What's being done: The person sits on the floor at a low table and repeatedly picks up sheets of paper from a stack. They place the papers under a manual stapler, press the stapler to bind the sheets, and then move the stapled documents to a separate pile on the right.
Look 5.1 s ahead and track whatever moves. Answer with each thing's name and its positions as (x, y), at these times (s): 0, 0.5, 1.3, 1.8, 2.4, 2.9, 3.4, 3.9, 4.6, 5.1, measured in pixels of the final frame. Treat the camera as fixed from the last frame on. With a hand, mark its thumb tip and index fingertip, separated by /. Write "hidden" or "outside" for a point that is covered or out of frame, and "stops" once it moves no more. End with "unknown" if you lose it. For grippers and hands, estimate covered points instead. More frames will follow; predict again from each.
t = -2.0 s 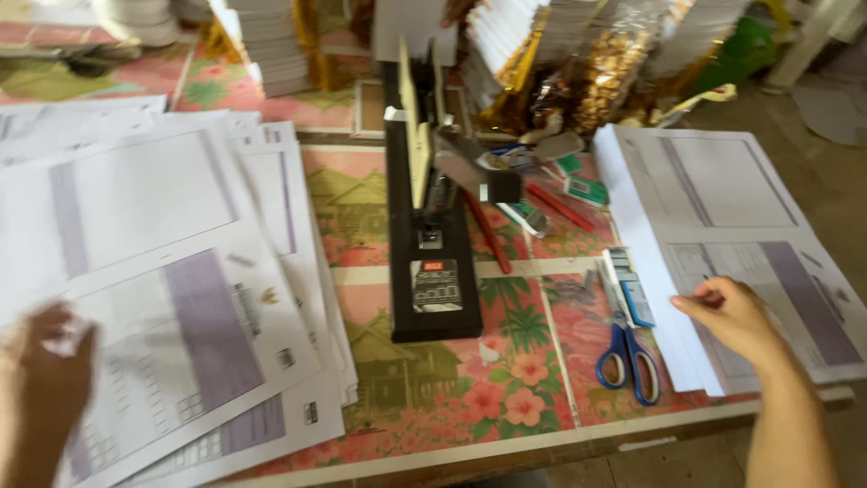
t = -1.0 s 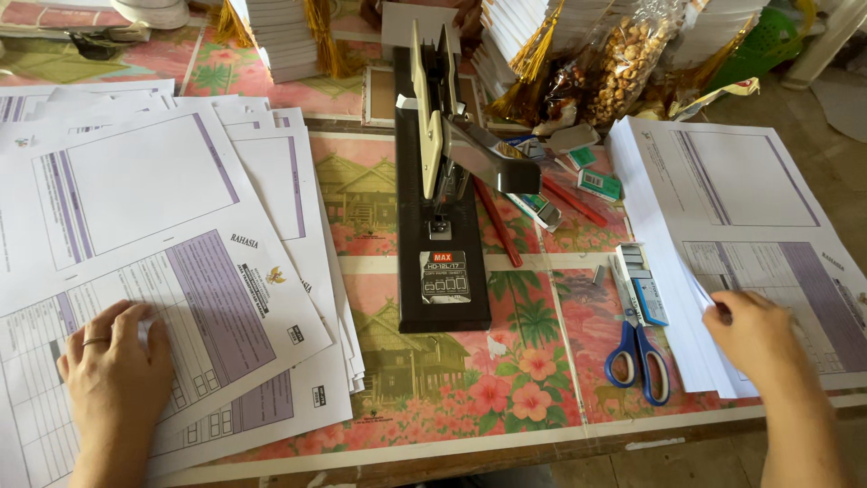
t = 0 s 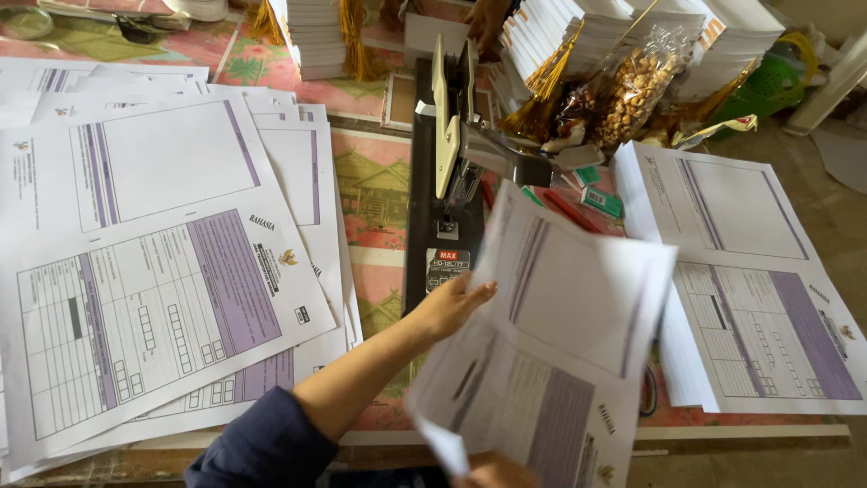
purple and white printed form set: (549, 355) (556, 349) (579, 252) (518, 232) (340, 314) (480, 250) (483, 237) (482, 238) (482, 234) (485, 249)
black and cream heavy-duty stapler: (452, 190) (452, 190) (452, 190) (452, 190) (452, 190) (452, 190) (452, 190) (452, 190) (452, 190) (454, 163)
left hand: (499, 302)/(486, 302) (462, 324)/(475, 306) (409, 268)/(404, 242) (317, 296)/(310, 287) (225, 338)/(229, 322) (403, 259)/(391, 244) (406, 246)/(384, 220) (405, 245)/(403, 227) (404, 247)/(404, 234) (411, 247)/(387, 225)
right hand: (513, 449)/(513, 442) (650, 378)/(656, 362) (745, 352)/(770, 324) (612, 347)/(625, 322) (454, 341)/(445, 324) (566, 290)/(570, 274) (570, 278)/(574, 271) (564, 278)/(567, 271) (524, 20)/(499, 35) (409, 219)/(398, 217)

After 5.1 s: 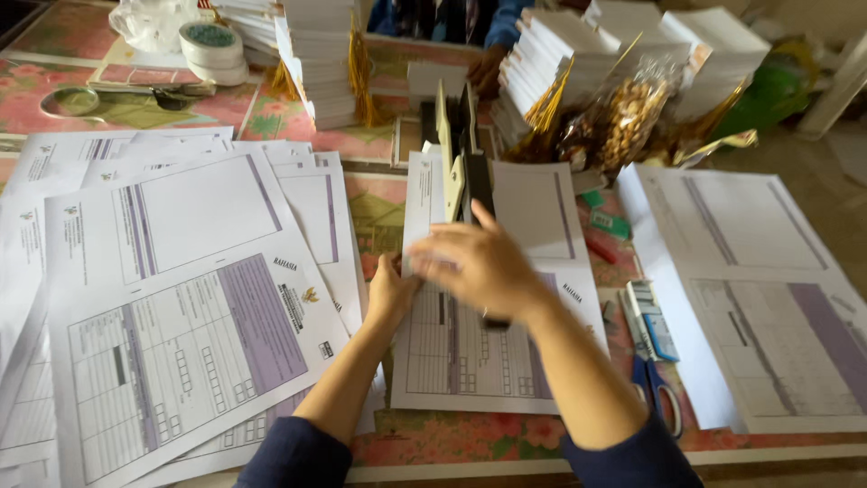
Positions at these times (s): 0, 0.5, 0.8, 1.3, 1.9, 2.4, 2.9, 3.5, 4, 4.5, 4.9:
purple and white printed form set: (499, 278) (425, 265) (419, 262) (426, 261) (426, 262) (418, 263) (418, 264) (193, 279) (159, 290) stops
purple and white printed form set: (752, 275) (752, 275) (752, 275) (752, 275) (752, 275) (752, 275) (752, 275) (752, 275) (762, 273) (756, 273) (757, 301)
black and cream heavy-duty stapler: (463, 203) (468, 202) (468, 202) (468, 202) (468, 202) (455, 209) (453, 205) (466, 221) stops
left hand: (428, 280)/(404, 261) (353, 277)/(341, 268) (347, 278)/(337, 269) (348, 279)/(338, 269) (349, 278)/(341, 268) (346, 278)/(341, 273) (336, 279)/(335, 270) (179, 330)/(169, 314) (208, 339)/(194, 320) (208, 340)/(196, 323) (315, 356)/(305, 326)
right hand: (425, 258)/(415, 256) (551, 268)/(563, 260) (527, 300)/(536, 276) (528, 302)/(525, 283) (540, 288)/(547, 271) (450, 172)/(463, 126) (464, 145)/(445, 145) (703, 341)/(726, 343) (719, 336)/(720, 341) (730, 335)/(729, 340) (727, 361)/(720, 356)

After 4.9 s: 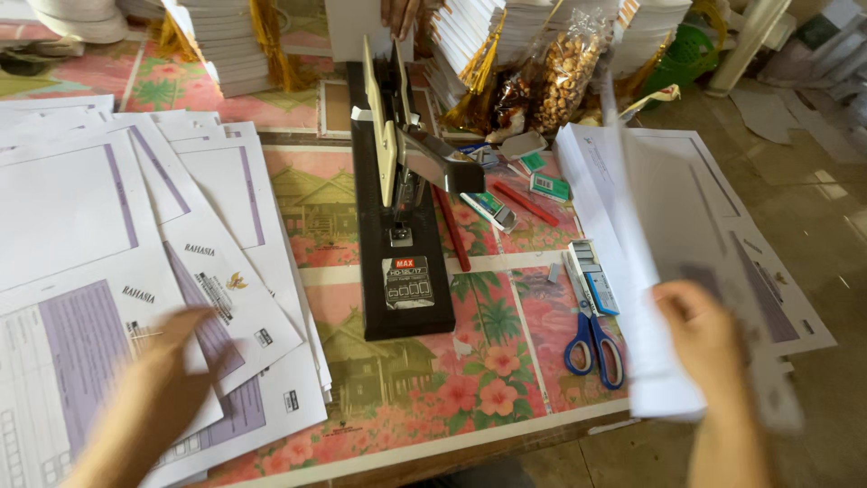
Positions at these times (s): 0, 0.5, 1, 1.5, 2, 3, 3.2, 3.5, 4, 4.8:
purple and white printed form set: (684, 251) (503, 355) (523, 320) (532, 275) (521, 236) (427, 242) (433, 237) (435, 235) (437, 236) (456, 233)
black and cream heavy-duty stapler: (400, 194) (400, 194) (400, 194) (400, 194) (400, 194) (400, 194) (400, 194) (400, 194) (400, 194) (397, 155)
left hand: (241, 357)/(226, 324) (441, 331)/(461, 307) (378, 303)/(381, 281) (364, 286)/(346, 253) (345, 321)/(333, 304) (348, 261)/(330, 251) (357, 257)/(343, 247) (361, 258)/(344, 246) (359, 254)/(344, 242) (359, 253)/(333, 234)
right hand: (659, 310)/(653, 307) (460, 425)/(460, 411) (645, 312)/(651, 294) (721, 330)/(735, 283) (613, 341)/(615, 316) (518, 272)/(517, 266) (523, 267)/(521, 262) (522, 266)/(521, 261) (522, 265)/(525, 260) (357, 229)/(351, 185)

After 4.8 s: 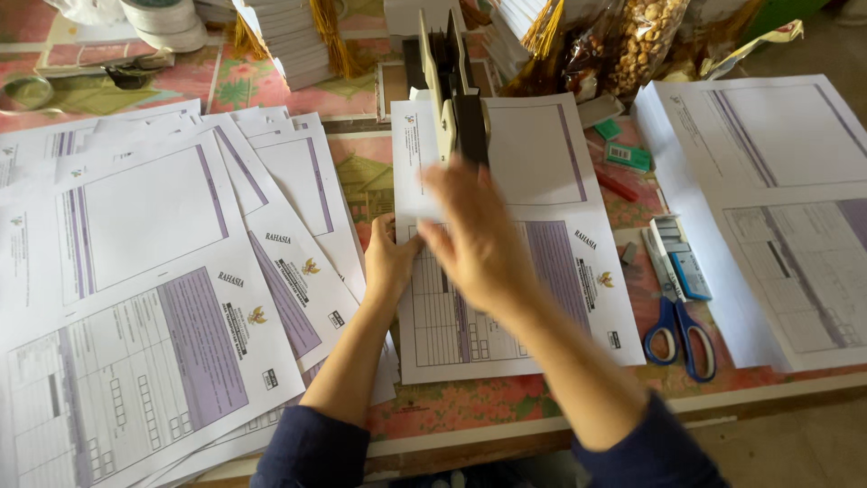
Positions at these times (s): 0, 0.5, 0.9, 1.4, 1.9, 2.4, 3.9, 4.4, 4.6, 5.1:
purple and white printed form set: (522, 224) (466, 226) (446, 226) (433, 228) (374, 238) (195, 270) stops
purple and white printed form set: (779, 203) (779, 203) (779, 203) (779, 203) (779, 203) (779, 203) (805, 214) (830, 226) (819, 225) (630, 378)
black and cream heavy-duty stapler: (461, 146) (468, 168) (466, 172) (466, 173) (462, 179) stops
left hand: (423, 246)/(397, 228) (397, 246)/(383, 234) (365, 249)/(354, 236) (368, 246)/(357, 238) (274, 267)/(272, 262) (166, 329)/(145, 321) (209, 343)/(198, 329) (206, 349)/(193, 336) (209, 349)/(187, 328) (537, 324)/(532, 322)
right hand: (422, 226)/(415, 181) (436, 171)/(439, 152) (444, 177)/(445, 160) (448, 237)/(435, 204) (612, 150)/(614, 155) (728, 272)/(746, 269) (759, 265)/(755, 269) (762, 275)/(765, 280) (758, 284)/(756, 287) (514, 442)/(513, 439)

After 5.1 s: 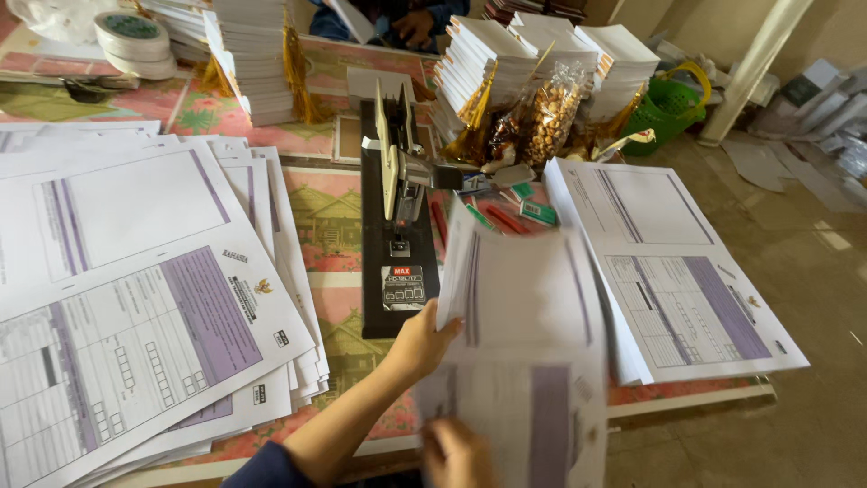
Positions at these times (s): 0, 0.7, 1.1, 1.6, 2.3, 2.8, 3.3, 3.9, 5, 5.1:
purple and white printed form set: (515, 355) (485, 299) (445, 261) (402, 236) (362, 283) (426, 249) (422, 241) (410, 248) (361, 251) (361, 252)
black and cream heavy-duty stapler: (400, 214) (400, 214) (400, 214) (400, 214) (400, 214) (400, 214) (400, 214) (379, 181) (361, 182) (361, 184)
left hand: (454, 330)/(450, 331) (354, 238)/(351, 224) (351, 244)/(337, 232) (270, 321)/(266, 327) (292, 307)/(294, 304) (363, 268)/(355, 270) (361, 266)/(355, 268) (354, 268)/(347, 280) (291, 271)/(283, 267) (291, 271)/(283, 267)
right hand: (430, 441)/(429, 439) (641, 295)/(648, 292) (626, 288)/(633, 276) (536, 314)/(542, 297) (466, 303)/(467, 293) (516, 278)/(515, 271) (517, 272)/(521, 265) (366, 137)/(368, 125) (355, 204)/(363, 185) (357, 205)/(365, 185)

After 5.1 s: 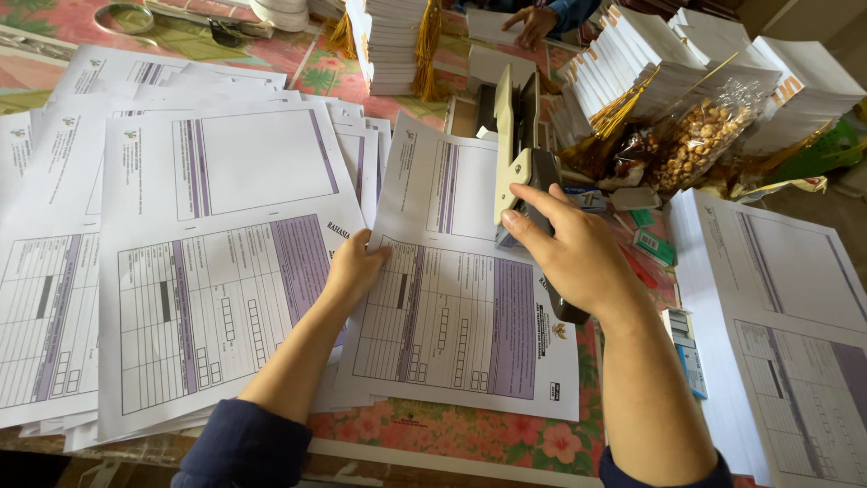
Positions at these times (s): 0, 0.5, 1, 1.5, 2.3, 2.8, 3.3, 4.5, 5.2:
purple and white printed form set: (467, 255) (466, 255) (374, 245) (262, 233) stops
purple and white printed form set: (799, 325) (799, 325) (799, 325) (828, 328) (838, 341) (642, 423) (635, 449) (675, 332) (374, 366)
black and cream heavy-duty stapler: (522, 201) (524, 197) (596, 229) stops
right hand: (510, 224)/(513, 197) (575, 143)/(536, 148) (738, 380)/(757, 379) (780, 386)/(777, 380) (796, 402)/(791, 401) (493, 473)/(489, 471) (725, 412)/(720, 392) (749, 404)/(758, 386) (483, 358)/(468, 361)

